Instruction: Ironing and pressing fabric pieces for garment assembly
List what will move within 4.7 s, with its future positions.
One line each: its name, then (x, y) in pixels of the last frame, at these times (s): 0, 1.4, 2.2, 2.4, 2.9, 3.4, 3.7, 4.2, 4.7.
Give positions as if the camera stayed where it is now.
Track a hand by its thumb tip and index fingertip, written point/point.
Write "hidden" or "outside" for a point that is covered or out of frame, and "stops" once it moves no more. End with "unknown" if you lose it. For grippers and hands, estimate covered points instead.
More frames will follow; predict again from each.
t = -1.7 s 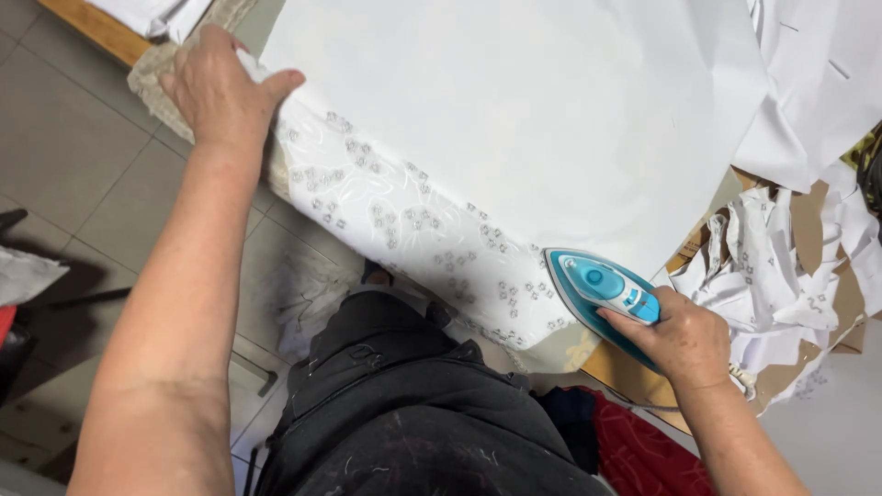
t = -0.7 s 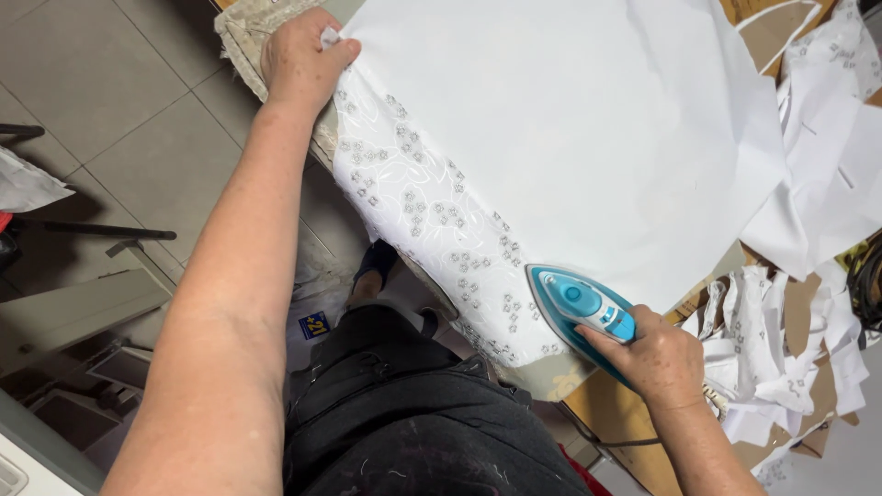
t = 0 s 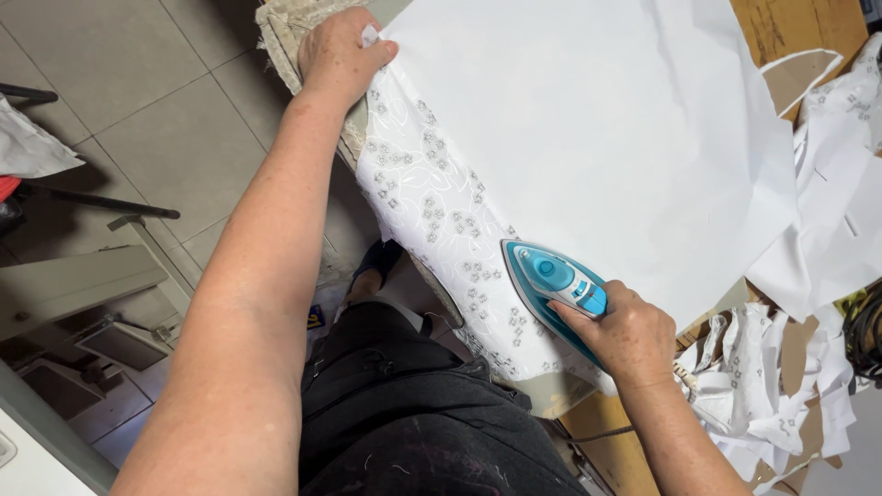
teal and white steam iron: (558, 292) (521, 238) (508, 343) (537, 307) (547, 298) (483, 260) (513, 219) (522, 364) (575, 340)
white garment panel with floral yoke: (572, 158) hidden (577, 184) (581, 175) (564, 123) (573, 126) (581, 112) (583, 178) (589, 206)
right hand: (557, 308)/(605, 304) (518, 243)/(572, 245) (512, 349)/(560, 353) (535, 306)/(591, 316) (543, 305)/(600, 318) (485, 262)/(543, 268) (511, 214)/(571, 221) (534, 370)/(573, 382) (575, 333)/(612, 362)

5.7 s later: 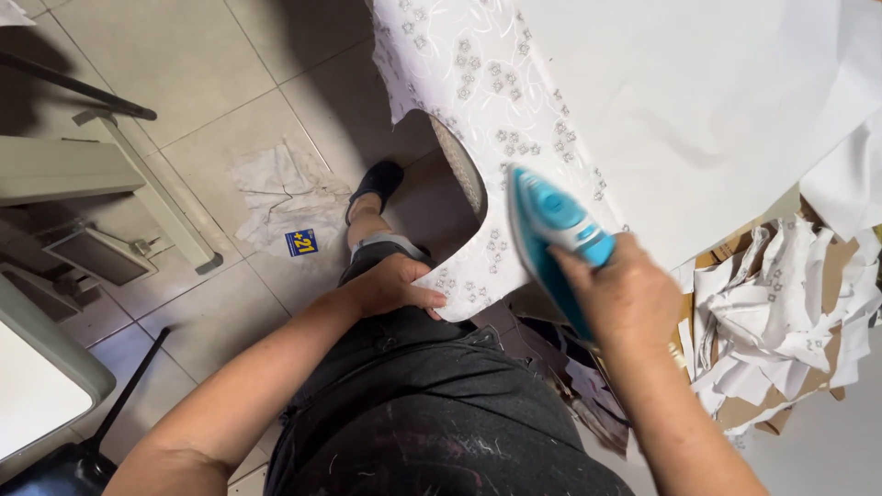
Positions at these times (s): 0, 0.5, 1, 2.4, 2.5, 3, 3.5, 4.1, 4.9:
teal and white steam iron: (558, 241) (662, 188) (769, 368) (829, 402) (829, 402) (829, 402) (715, 316) (755, 135) (668, 206)
white garment panel with floral yoke: (648, 96) (641, 51) (628, 50) (700, 3) outside outside outside outside outside
left hand: (444, 307)/(427, 307) (439, 291)/(432, 290) (417, 156)/(415, 149) outside outside (556, 230)/(610, 245) (552, 268)/(579, 271) (566, 261)/(573, 265) (460, 14)/outside
right hand: (554, 255)/(605, 265) (658, 180)/(710, 215) (746, 377)/(776, 392) (874, 176)/outside (861, 161)/outside (658, 404)/(689, 430) (703, 322)/(706, 349) (747, 119)/(765, 178) (640, 211)/(649, 264)

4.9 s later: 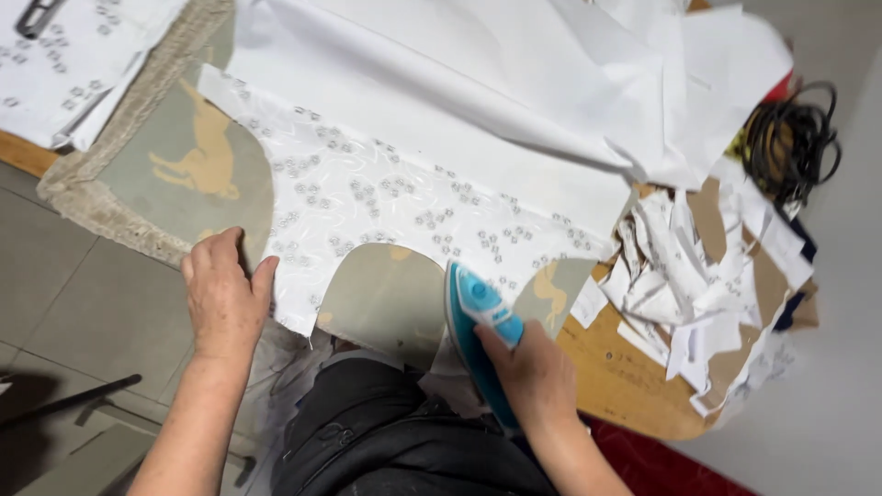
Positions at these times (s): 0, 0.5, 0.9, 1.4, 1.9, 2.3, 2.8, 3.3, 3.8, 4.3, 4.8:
teal and white steam iron: (481, 331) (485, 243) (384, 196) (409, 129) (274, 146) (259, 116) (262, 84) (242, 182) (218, 300) (445, 232) (505, 368)
white garment panel with floral yoke: (441, 117) (426, 107) (408, 91) (408, 48) (407, 59) (416, 57) (435, 63) (422, 86) (379, 83) (416, 85) (423, 123)
left hand: (276, 263)/(236, 230) (286, 235)/(260, 241) (280, 236)/(265, 248) (277, 231)/(266, 244) (271, 236)/(266, 251) (276, 239)/(273, 244) (286, 252)/(277, 256) (273, 313)/(283, 318) (103, 201)/(104, 196) (284, 195)/(271, 206) (258, 222)/(231, 243)
right hand: (477, 329)/(519, 352) (478, 230)/(523, 257) (387, 220)/(440, 217) (406, 126)/(462, 134) (289, 154)/(347, 144) (270, 124)/(332, 111) (263, 86)/(326, 77) (245, 184)/(310, 183) (233, 321)/(306, 297) (442, 237)/(487, 250) (498, 361)/(522, 380)

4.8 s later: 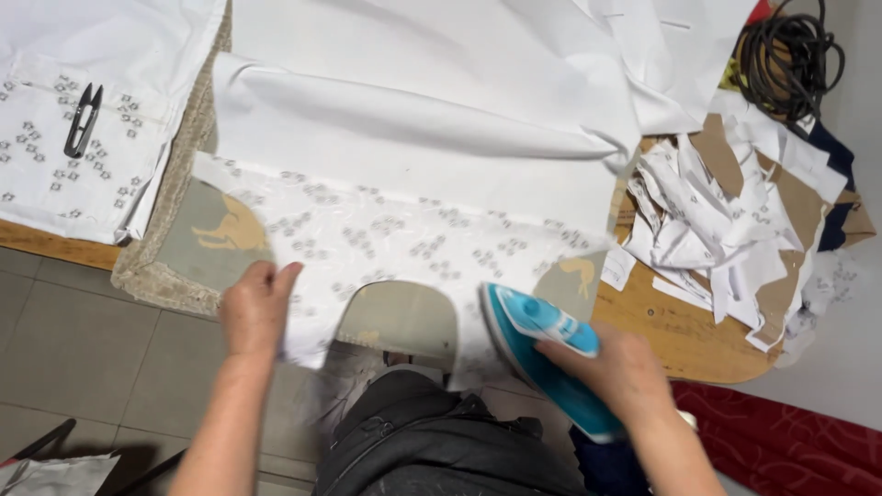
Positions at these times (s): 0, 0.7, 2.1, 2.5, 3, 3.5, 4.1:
teal and white steam iron: (546, 349) (552, 402) (509, 331) (496, 329) (472, 325) (462, 322) (460, 320)
white garment panel with floral yoke: (420, 145) (386, 201) stops
left hand: (298, 268)/(279, 292) (339, 333)/(337, 340) (428, 331)/(430, 296) (394, 331)/(401, 282) (376, 318)/(376, 265) stops
right hand: (540, 344)/(567, 357) (539, 430)/(589, 440) (507, 356)/(545, 341) (494, 352)/(531, 339) (468, 349)/(508, 335) (454, 345)/(495, 329) (454, 344)/(494, 327)

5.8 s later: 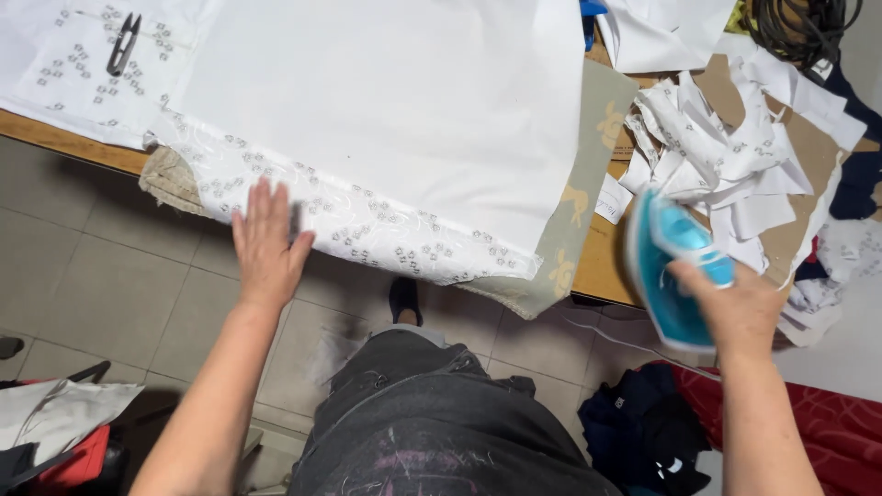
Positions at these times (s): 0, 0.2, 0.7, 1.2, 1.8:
teal and white steam iron: (678, 269) (706, 227) (678, 224) (651, 220) (651, 220)
white garment panel with floral yoke: (379, 110) (379, 110) (379, 110) (377, 75) (443, 129)
left hand: (311, 229)/(281, 182) (300, 265)/(268, 227) (201, 184)/(183, 174) (193, 135)/(174, 152) (265, 114)/(277, 93)
right hand: (673, 264)/(692, 278) (712, 248)/(720, 257) unknown

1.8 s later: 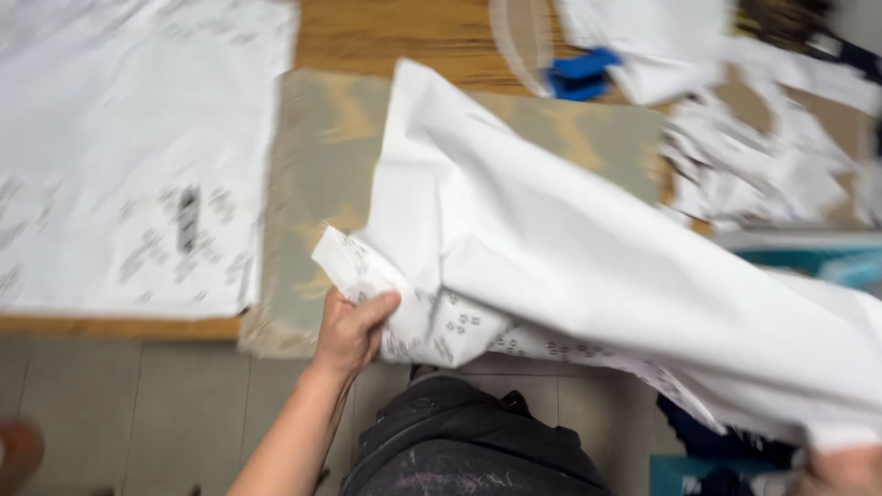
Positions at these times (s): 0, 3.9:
white garment panel with floral yoke: (565, 269) outside
left hand: (399, 300)/(395, 270) outside
right hand: outside/(866, 411) outside

